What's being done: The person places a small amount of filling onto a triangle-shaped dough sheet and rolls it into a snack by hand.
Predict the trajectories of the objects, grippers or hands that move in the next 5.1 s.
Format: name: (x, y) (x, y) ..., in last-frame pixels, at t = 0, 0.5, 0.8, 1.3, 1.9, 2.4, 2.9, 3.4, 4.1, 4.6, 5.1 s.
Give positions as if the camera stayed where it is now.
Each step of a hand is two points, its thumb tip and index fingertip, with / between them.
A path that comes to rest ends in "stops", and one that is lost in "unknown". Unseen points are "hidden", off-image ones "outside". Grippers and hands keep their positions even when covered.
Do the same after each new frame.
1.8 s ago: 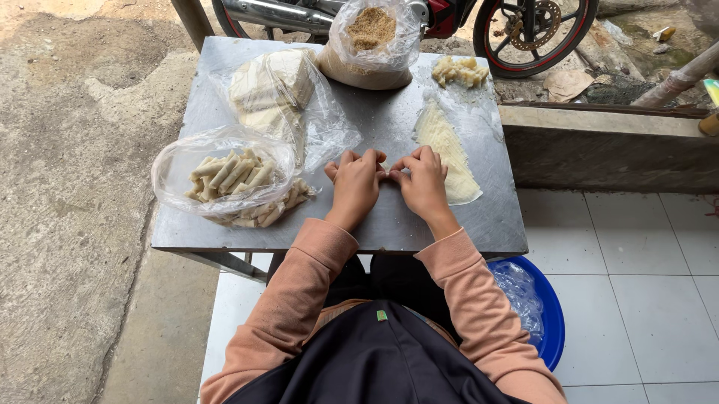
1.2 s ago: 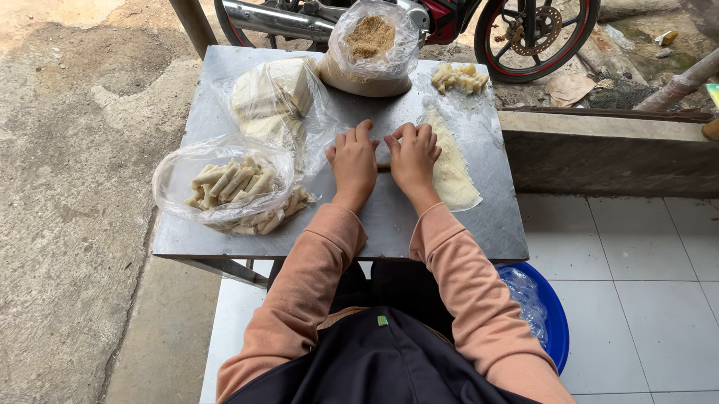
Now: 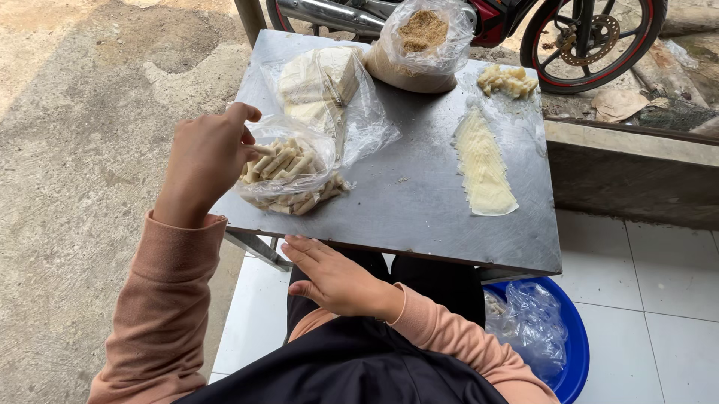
triangular dough sheet: hidden hidden hidden (482, 192) (530, 166) (422, 169) (422, 183) stops
small clear plastic spoon: hidden hidden hidden hidden hidden hidden (453, 37) (434, 27) (454, 27) (453, 162) (436, 181)
left hand: (256, 146)/(256, 119) (313, 173)/(319, 146) (298, 154)/(298, 122) (440, 203)/(460, 180) (462, 186)/(474, 171) (396, 167)/(399, 159) (403, 185)/(398, 163) stops
right hand: (293, 289)/(289, 244) (355, 224)/(370, 192) (319, 278)/(307, 247) (467, 213)/(474, 208) (542, 153)/(540, 149) (413, 175)/(410, 168) (448, 19)/(449, 17) outside/(442, 5) (488, 17)/(473, 16) (490, 153)/(477, 155) (463, 178)/(451, 175)

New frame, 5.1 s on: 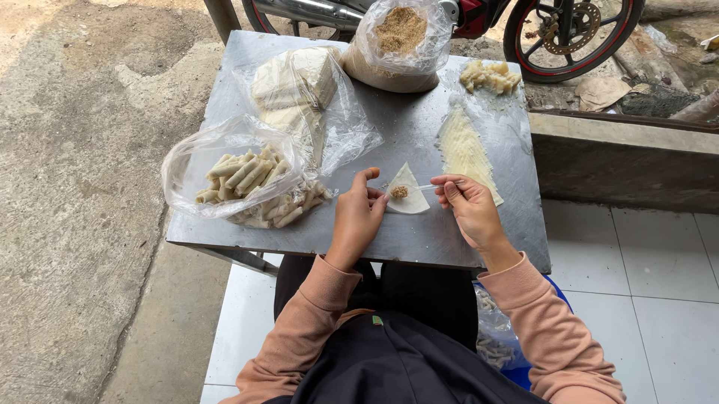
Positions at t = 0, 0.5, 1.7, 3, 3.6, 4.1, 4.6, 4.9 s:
small clear plastic spoon: (419, 189) (426, 196) (419, 38) hidden hidden hidden hidden hidden
left hand: (386, 196)/(376, 171) (385, 197)/(375, 169) (388, 195)/(383, 170) (399, 197)/(391, 170) (394, 207)/(402, 183) (394, 209)/(397, 179) (395, 197)/(394, 177) (399, 194)/(390, 174)
right hand: (446, 184)/(435, 182) (449, 199)/(438, 194) (445, 30)/(440, 26) (412, 200)/(410, 193) (409, 206)/(401, 196) (404, 200)/(400, 195) (404, 197)/(401, 193) (402, 197)/(410, 192)

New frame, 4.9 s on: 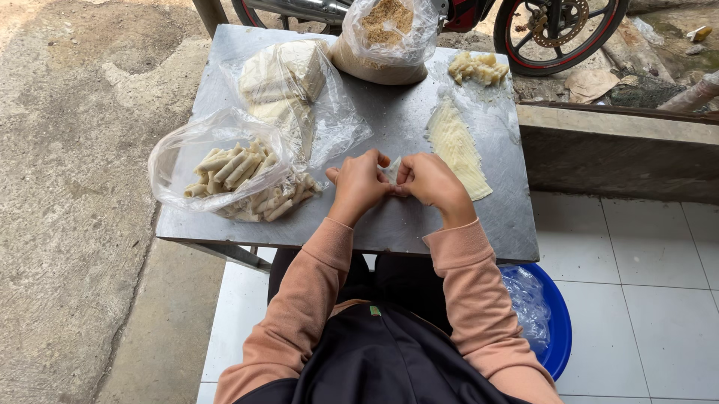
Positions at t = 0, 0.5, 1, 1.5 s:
left hand: (394, 187)/(385, 167) (390, 194)/(396, 177) (398, 194)/(383, 165) (391, 184)/(392, 163)

